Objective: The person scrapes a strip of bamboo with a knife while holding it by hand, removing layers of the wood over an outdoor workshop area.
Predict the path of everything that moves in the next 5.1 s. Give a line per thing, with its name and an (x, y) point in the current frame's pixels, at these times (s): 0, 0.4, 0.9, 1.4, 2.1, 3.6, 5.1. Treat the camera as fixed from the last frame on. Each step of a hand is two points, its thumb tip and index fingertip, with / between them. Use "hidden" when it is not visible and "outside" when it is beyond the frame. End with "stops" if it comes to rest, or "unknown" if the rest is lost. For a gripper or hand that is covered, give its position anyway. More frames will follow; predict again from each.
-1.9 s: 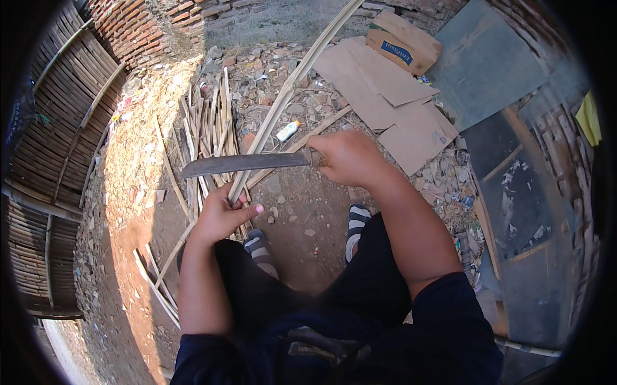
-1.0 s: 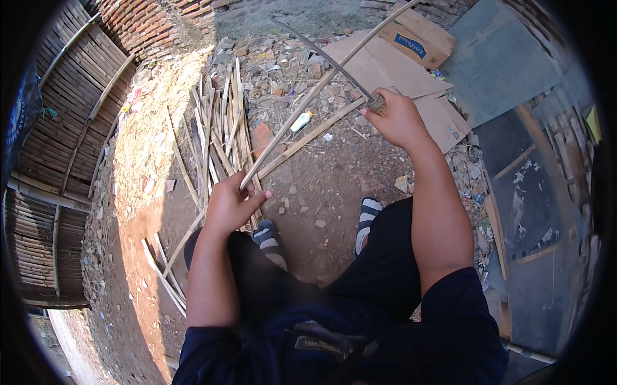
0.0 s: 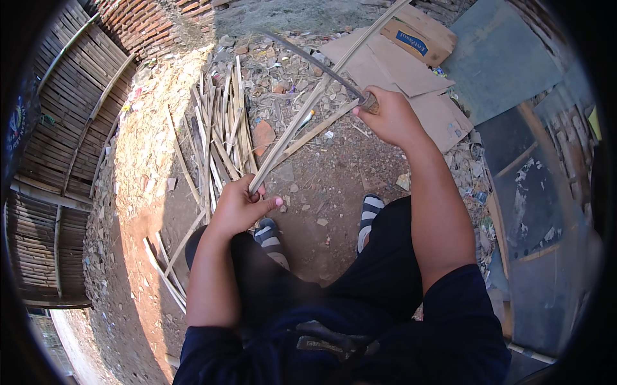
long knife with wooden handle: (324, 67) (273, 159) (270, 148) (298, 81) (280, 134) (378, 56) (274, 137)
long pale bamboo strip: (316, 92) (318, 90) (304, 84) (301, 86) (324, 90) (318, 83) (304, 82)
left hand: (275, 206)/(264, 187) (283, 206)/(268, 194) (282, 204)/(269, 189) (283, 201)/(266, 195) (267, 189)/(246, 189) (270, 192)/(252, 192) (285, 207)/(270, 191)
right hand: (353, 118)/(358, 106) (334, 156)/(335, 136) (333, 151)/(333, 132) (349, 127)/(353, 110) (348, 144)/(347, 122) (378, 100)/(387, 86) (336, 140)/(341, 127)

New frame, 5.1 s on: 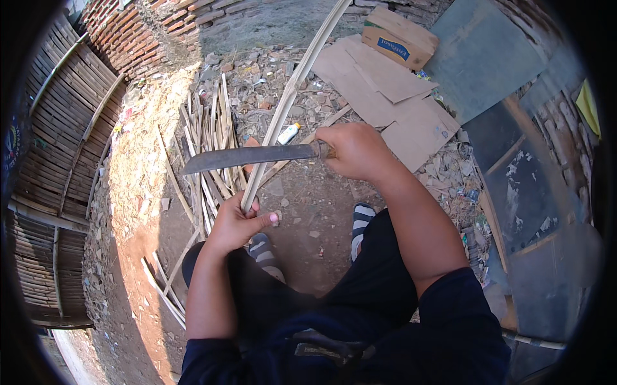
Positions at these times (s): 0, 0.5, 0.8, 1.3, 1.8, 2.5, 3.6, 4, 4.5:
long knife with wooden handle: (260, 154) (329, 65) (257, 159) (256, 149) (320, 72) (323, 72) (365, 57) (259, 159) (292, 91)
long pale bamboo strip: (287, 98) (309, 99) (300, 101) (284, 103) (286, 103) (285, 102) (308, 102) (302, 98) (314, 102)
right hand: (321, 153)/(325, 140) (358, 115)/(364, 107) (322, 150)/(327, 137) (321, 155)/(321, 143) (341, 120)/(351, 106) (353, 123)/(357, 108) (371, 106)/(380, 97) (320, 163)/(318, 144) (336, 140)/(340, 120)

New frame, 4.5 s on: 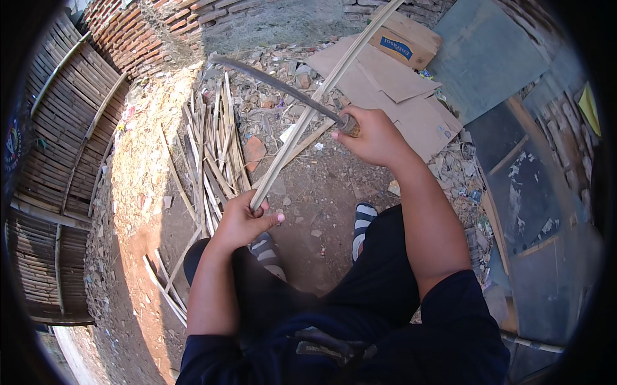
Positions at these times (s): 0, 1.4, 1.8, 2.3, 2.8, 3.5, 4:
long knife with wooden handle: (291, 90) (267, 138) (366, 54) (358, 58) (269, 132) (297, 102) (267, 171)
long pale bamboo strip: (314, 101) (295, 102) (315, 104) (306, 102) (304, 103) (312, 110) (312, 107)
right hand: (335, 139)/(340, 119) (330, 153)/(330, 139) (371, 100)/(380, 93) (374, 103)/(381, 93) (329, 145)/(329, 131) (341, 138)/(344, 125) (326, 167)/(323, 146)

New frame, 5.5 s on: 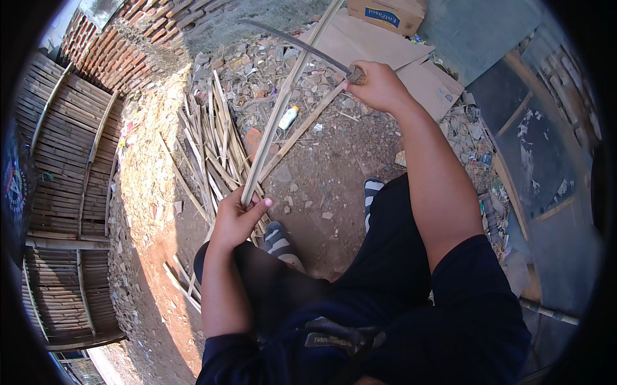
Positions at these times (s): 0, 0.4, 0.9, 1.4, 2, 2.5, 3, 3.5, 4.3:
long knife with wooden handle: (308, 47) (267, 120) (306, 43) (333, 31) (347, 42) (314, 41) (263, 136) (266, 113) (258, 143)
right hand: (346, 89)/(349, 78) (328, 130)/(328, 110) (341, 88)/(351, 75) (352, 79)/(361, 63) (356, 79)/(363, 71) (347, 84)/(354, 71) (323, 137)/(319, 114) (328, 129)/(325, 111) (319, 134)/(315, 122)

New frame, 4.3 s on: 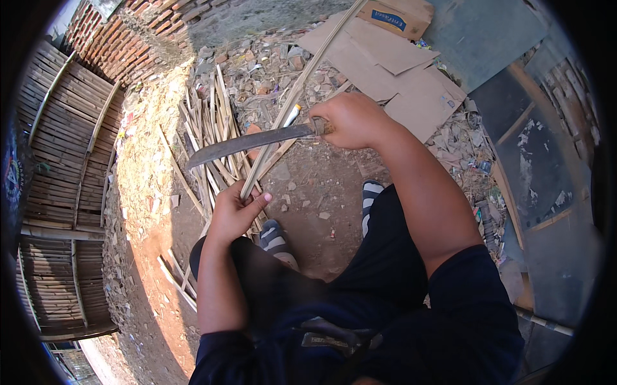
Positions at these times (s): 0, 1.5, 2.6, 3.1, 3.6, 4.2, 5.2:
long knife with wooden handle: (260, 139) (374, 40) (276, 120) (280, 111) (312, 59) (327, 46) (301, 66)
long pale bamboo strip: (294, 93) (306, 86) (307, 89) (320, 86) (306, 88) (306, 85) (308, 80)
right hand: (322, 133)/(319, 120) (377, 74)/(386, 66) (332, 132)/(326, 113) (340, 126)/(339, 105) (352, 100)/(359, 84) (357, 92)/(363, 78) (347, 104)/(348, 90)

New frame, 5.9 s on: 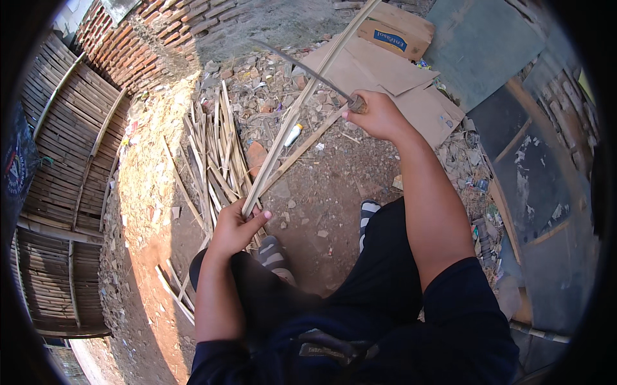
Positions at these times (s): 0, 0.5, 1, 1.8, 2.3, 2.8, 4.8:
long knife with wooden handle: (314, 74) (268, 178) (289, 101) (266, 167) (292, 102) (349, 58) (349, 56)
long pale bamboo strip: (299, 102) (310, 104) (304, 101) (301, 103) (310, 104) stops
right hand: (346, 117)/(350, 102) (324, 172)/(321, 149) (339, 133)/(341, 115) (327, 173)/(320, 151) (340, 137)/(342, 119) (364, 106)/(374, 95) (362, 107)/(371, 97)

